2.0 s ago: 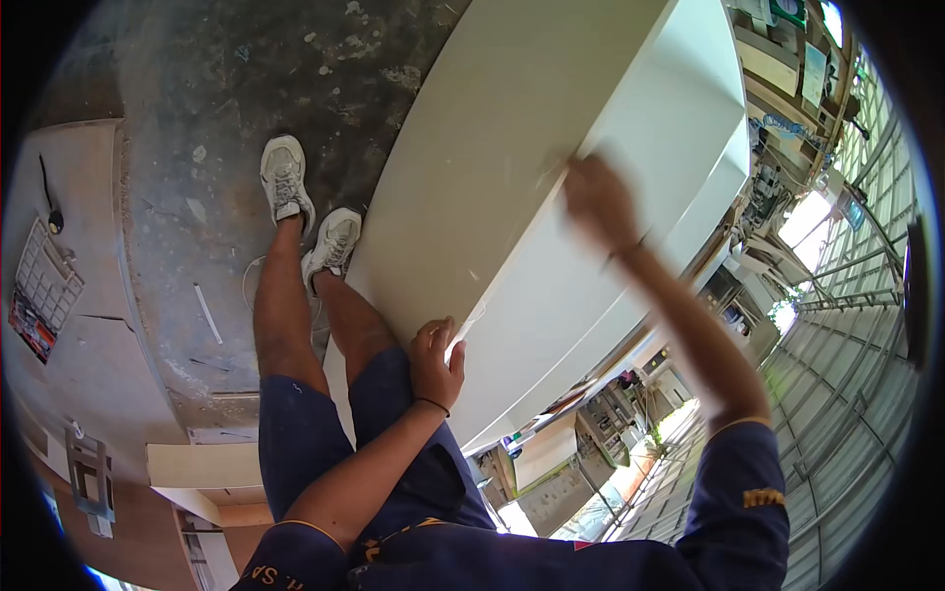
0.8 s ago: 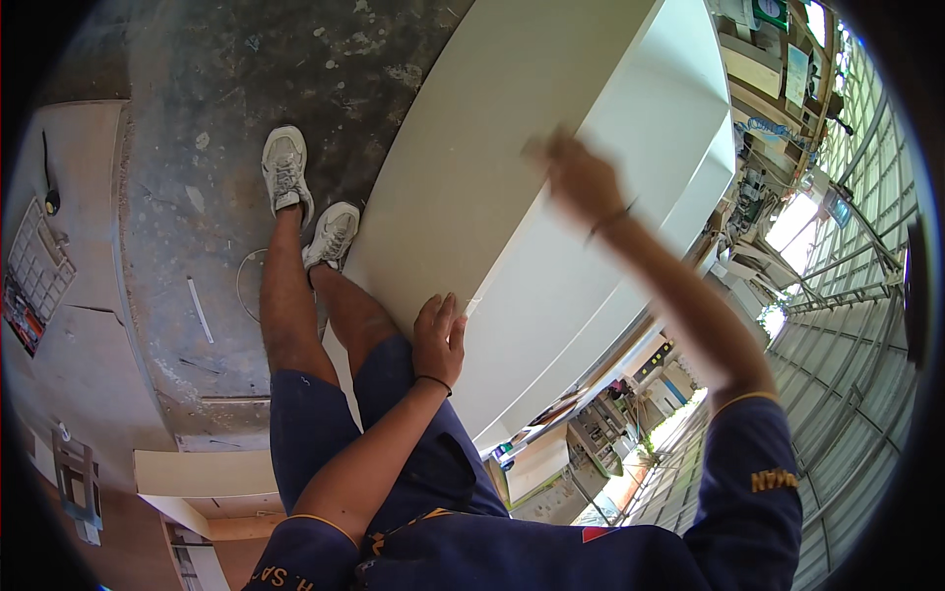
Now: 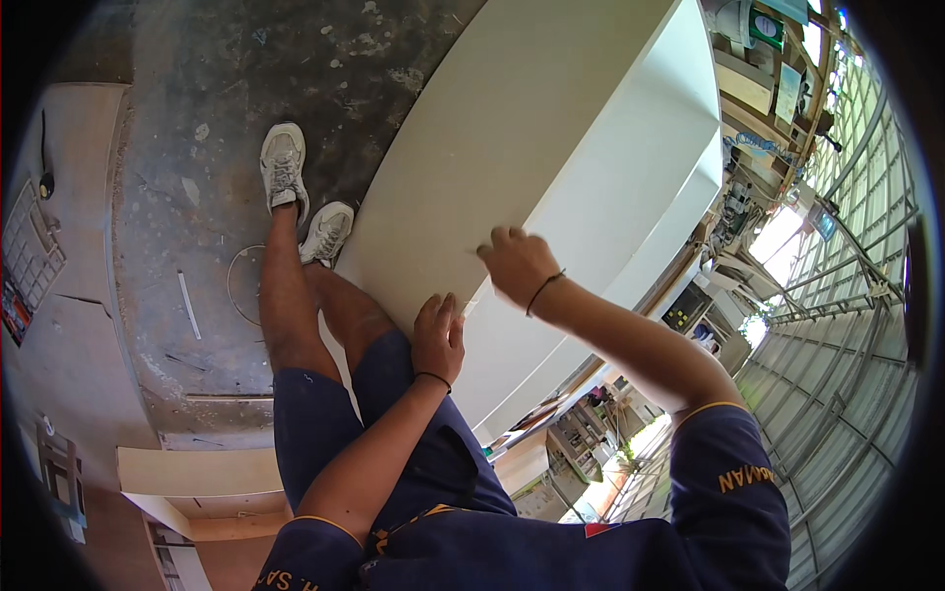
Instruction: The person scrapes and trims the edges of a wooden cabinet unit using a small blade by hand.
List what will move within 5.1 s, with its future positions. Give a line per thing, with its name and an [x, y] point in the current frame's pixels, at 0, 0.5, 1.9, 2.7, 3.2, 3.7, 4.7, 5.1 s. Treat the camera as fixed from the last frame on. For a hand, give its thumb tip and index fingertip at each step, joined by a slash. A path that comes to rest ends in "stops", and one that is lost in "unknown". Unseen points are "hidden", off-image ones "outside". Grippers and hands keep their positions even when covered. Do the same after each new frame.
small metal blade: [475, 251] [488, 235] [535, 311] [435, 311] [571, 145] [583, 142] [535, 195] [539, 185]
left hand: [460, 319]/[450, 297] [457, 320]/[447, 297] [527, 191]/[517, 186] [408, 380]/[408, 362] [399, 401]/[400, 382] [404, 400]/[404, 382] stops
right hand: [503, 247]/[500, 237] [515, 246]/[497, 240] [528, 332]/[533, 314] [448, 324]/[435, 308] [589, 165]/[569, 140] [601, 164]/[583, 137] [556, 216]/[533, 196] [557, 206]/[536, 189]

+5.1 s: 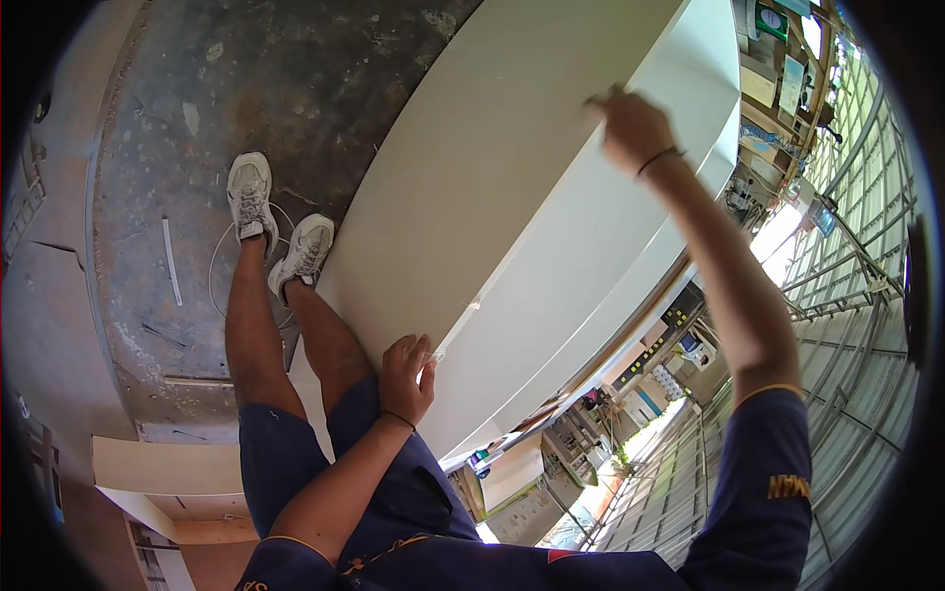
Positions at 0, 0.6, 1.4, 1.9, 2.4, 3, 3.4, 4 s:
small metal blade: [592, 103] [481, 240] [501, 195] [398, 358] [440, 280] [457, 262] [416, 400] [394, 453]
left hand: [431, 365]/[425, 339] [428, 363]/[420, 339] [429, 398]/[405, 364] [427, 402]/[402, 370] [411, 395]/[393, 366] [334, 395]/[316, 367] [460, 281]/[446, 238] [550, 148]/[552, 115]
right hand: [613, 125]/[589, 110] [506, 251]/[482, 235] [515, 215]/[499, 190] [421, 361]/[409, 343] [449, 290]/[453, 282] [465, 266]/[472, 256] [430, 419]/[414, 402] [397, 468]/[394, 452]

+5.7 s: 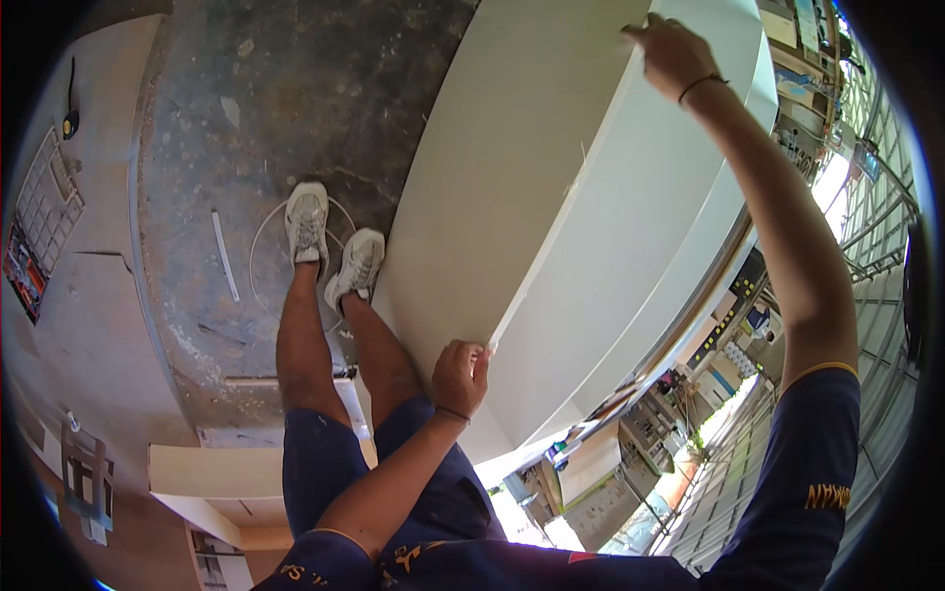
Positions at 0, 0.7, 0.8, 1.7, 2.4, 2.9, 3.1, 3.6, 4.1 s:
small metal blade: [628, 33] [547, 140] [532, 173] [450, 383] [494, 252] [509, 245] [520, 242] [567, 332] [522, 395]
left hand: [486, 351]/[478, 355] [457, 382]/[448, 384] [455, 383]/[447, 386] [440, 419]/[428, 400] [445, 418]/[433, 399] [443, 418]/[431, 398] [445, 418]/[434, 398] [493, 331]/[475, 305] [512, 256]/[501, 239]
right hand: [653, 54]/[624, 36] [575, 161]/[548, 136] [557, 198]/[528, 173] [477, 386]/[458, 370] [526, 275]/[506, 251] [526, 270]/[511, 249] [529, 266]/[516, 254] [548, 350]/[560, 329] [511, 409]/[519, 392]

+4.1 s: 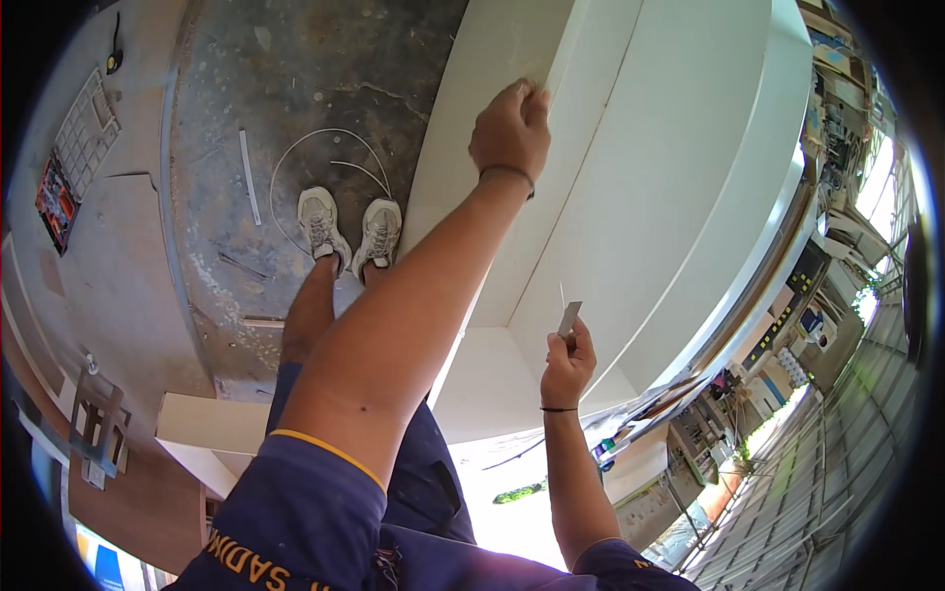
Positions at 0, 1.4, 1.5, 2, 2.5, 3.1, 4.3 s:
small metal blade: [569, 318] [514, 172] [474, 255] [464, 299] [511, 177] [539, 120] [449, 340]
left hand: [541, 103]/[529, 94] [467, 340]/[464, 337] [463, 342]/[460, 339] [456, 361]/[452, 360] [453, 370]/[447, 367] [437, 407]/[432, 403] [436, 411]/[432, 412]
right hand: [554, 335]/[565, 314] [540, 183]/[522, 175] [508, 235]/[502, 226] [481, 301]/[485, 295] [535, 203]/[507, 179] [565, 149]/[531, 128] [478, 345]/[458, 329]

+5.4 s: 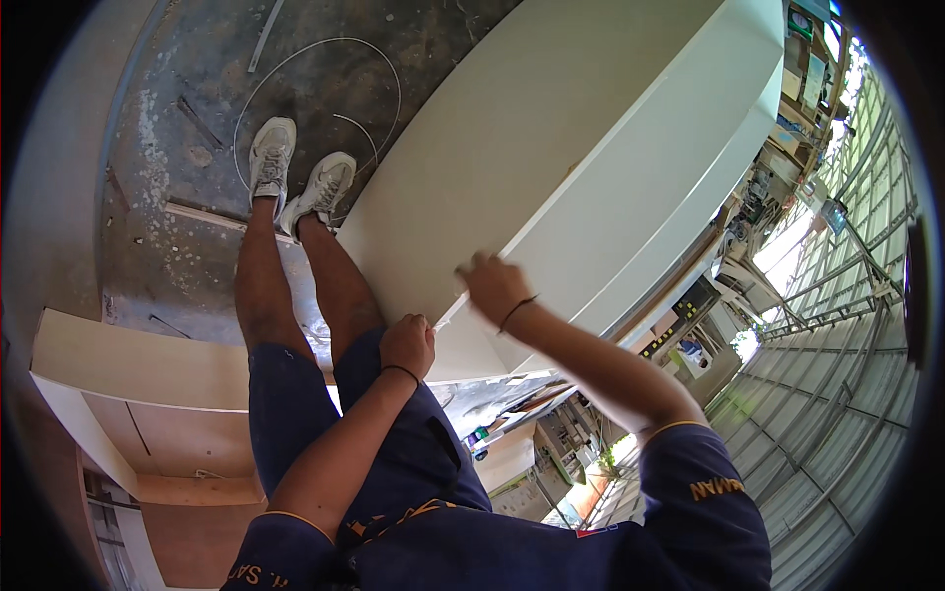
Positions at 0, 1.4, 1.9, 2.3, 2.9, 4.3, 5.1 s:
small metal blade: [461, 270] [445, 294] [493, 214] [424, 322] [506, 208] [527, 201] [397, 342]
left hand: [430, 329]/[423, 332] [419, 351]/[414, 338] [386, 385]/[384, 365] [364, 410]/[363, 393] [367, 394]/[361, 370] [320, 406]/[314, 394] [334, 407]/[328, 394]
right hand: [478, 259]/[479, 251] [464, 284]/[459, 268] [507, 232]/[497, 215] [434, 339]/[423, 320] [514, 233]/[496, 210] [544, 227]/[524, 197] [411, 353]/[394, 335]

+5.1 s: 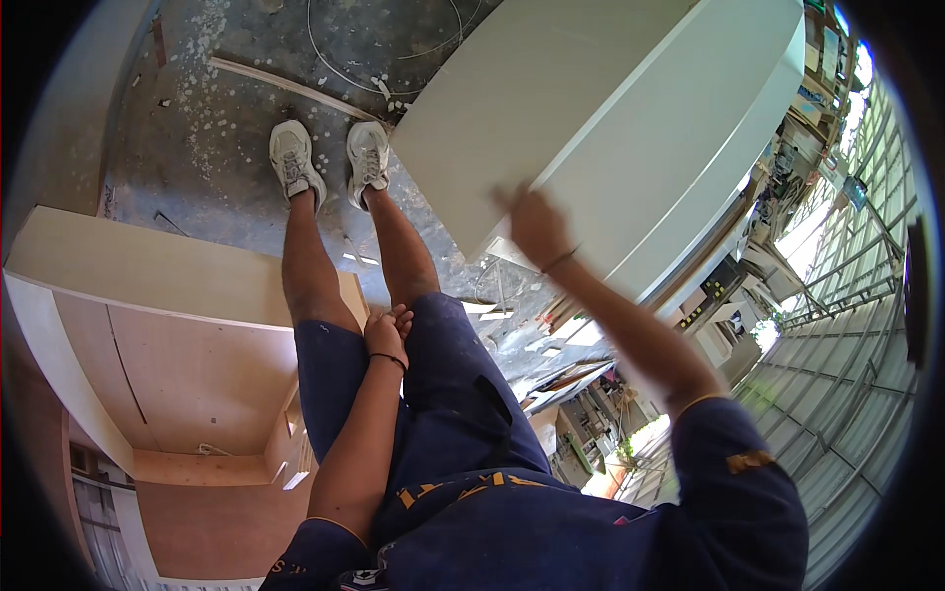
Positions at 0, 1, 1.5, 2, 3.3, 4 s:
small metal blade: [501, 197] [656, 24] [556, 128] [589, 89] [560, 122] [455, 266]
left hand: [391, 317]/[380, 305] [489, 260]/[469, 222] [536, 208]/[531, 174] [520, 203]/[521, 197] [459, 267]/[455, 270] [396, 284]/[394, 278]
right hand: [518, 212]/[496, 188] [663, 51]/[646, 28] [604, 121]/[571, 111] [635, 84]/[603, 74] [574, 143]/[556, 126] [473, 272]/[457, 256]

